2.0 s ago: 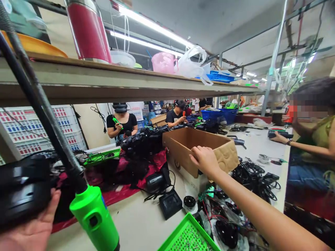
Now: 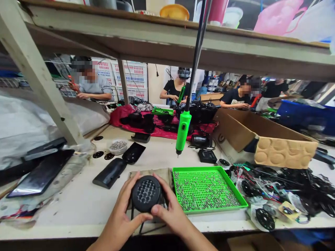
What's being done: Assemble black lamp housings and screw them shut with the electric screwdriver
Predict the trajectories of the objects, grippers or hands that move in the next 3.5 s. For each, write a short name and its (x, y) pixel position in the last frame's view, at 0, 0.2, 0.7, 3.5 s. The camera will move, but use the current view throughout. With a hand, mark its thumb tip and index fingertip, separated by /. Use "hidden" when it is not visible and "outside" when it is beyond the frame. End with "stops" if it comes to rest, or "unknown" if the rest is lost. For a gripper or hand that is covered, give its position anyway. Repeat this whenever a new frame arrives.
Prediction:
black lamp housing with cord: (146, 195) (147, 196) (136, 189) (149, 191)
left hand: (147, 210)/(137, 176) (146, 209)/(139, 179) (131, 194)/(129, 170) unknown
right hand: (151, 214)/(152, 175) (152, 212)/(153, 176) (149, 205)/(149, 176) (169, 167)/(149, 177)

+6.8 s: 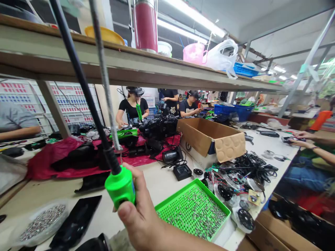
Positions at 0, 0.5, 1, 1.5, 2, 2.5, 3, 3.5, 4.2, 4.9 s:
green electric screwdriver: (124, 197) (134, 199) (162, 183) (177, 190) (178, 191) (178, 207) (195, 194) (181, 189) (183, 203) (205, 232)
right hand: (120, 209)/(123, 170) (142, 195)/(120, 185) (139, 203)/(138, 187) (149, 213)/(138, 194) (155, 215)/(145, 199) (146, 238)/(139, 208) (164, 218)/(150, 194) (156, 210)/(145, 190) outside/(107, 230) outside

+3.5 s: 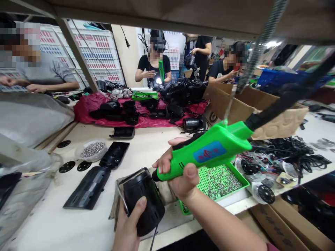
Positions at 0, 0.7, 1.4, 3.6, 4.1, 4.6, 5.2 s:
black lamp housing with cord: (142, 202) (141, 203) (141, 197) hidden (143, 185) (130, 185) (134, 201)
green electric screwdriver: (204, 152) (211, 163) (239, 191) (194, 140) (153, 123) stops
left hand: (142, 190)/(131, 181) (146, 191)/(136, 183) (142, 187)/(138, 180) unknown
right hand: (190, 163)/(173, 143) (148, 203)/(140, 167) unknown

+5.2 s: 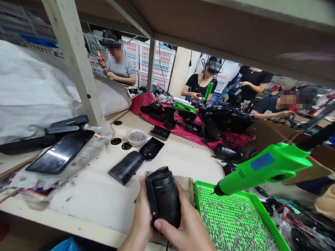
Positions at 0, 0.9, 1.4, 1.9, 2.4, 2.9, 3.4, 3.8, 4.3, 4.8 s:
black lamp housing with cord: (161, 199) (152, 199) (154, 196) (156, 197) (156, 197) (156, 197) (159, 202) (168, 199) (163, 197) (159, 198)
black lamp cover half: (167, 197) (185, 171) (171, 170) (173, 169) stops
left hand: (144, 177)/(162, 180) (149, 183)/(162, 183) (139, 176)/(159, 177) (140, 176)/(159, 176) (137, 176)/(158, 175) (139, 177)/(159, 175) (144, 177)/(160, 177) (157, 178)/(157, 174) (153, 219)/(155, 203) (150, 224)/(156, 213)
right hand: (161, 221)/(173, 180) (181, 183)/(191, 160) (171, 181)/(180, 160) (172, 210)/(176, 199) (170, 228)/(170, 206) (175, 230)/(169, 210) (180, 233)/(170, 222) (180, 228)/(172, 216) (175, 228)/(168, 209) (170, 238)/(160, 216)

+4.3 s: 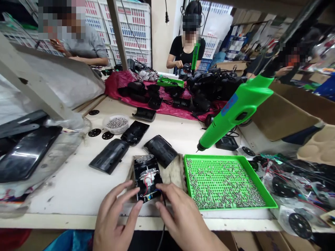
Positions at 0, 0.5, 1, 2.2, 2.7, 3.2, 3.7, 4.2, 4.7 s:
left hand: (138, 200)/(138, 186) (138, 204)/(142, 194) (142, 200)/(143, 193) (136, 202)/(145, 197) (140, 198)/(148, 192) (139, 196)/(148, 195) (152, 192)/(132, 165) (151, 190)/(136, 163) (153, 191)/(136, 163)
right hand: (161, 203)/(155, 187) (156, 212)/(146, 195) (149, 237)/(150, 192) (145, 180)/(143, 179) (154, 169)/(156, 172) (156, 171)/(160, 174) (154, 172)/(159, 176) (158, 173)/(162, 178) (157, 171)/(162, 177)

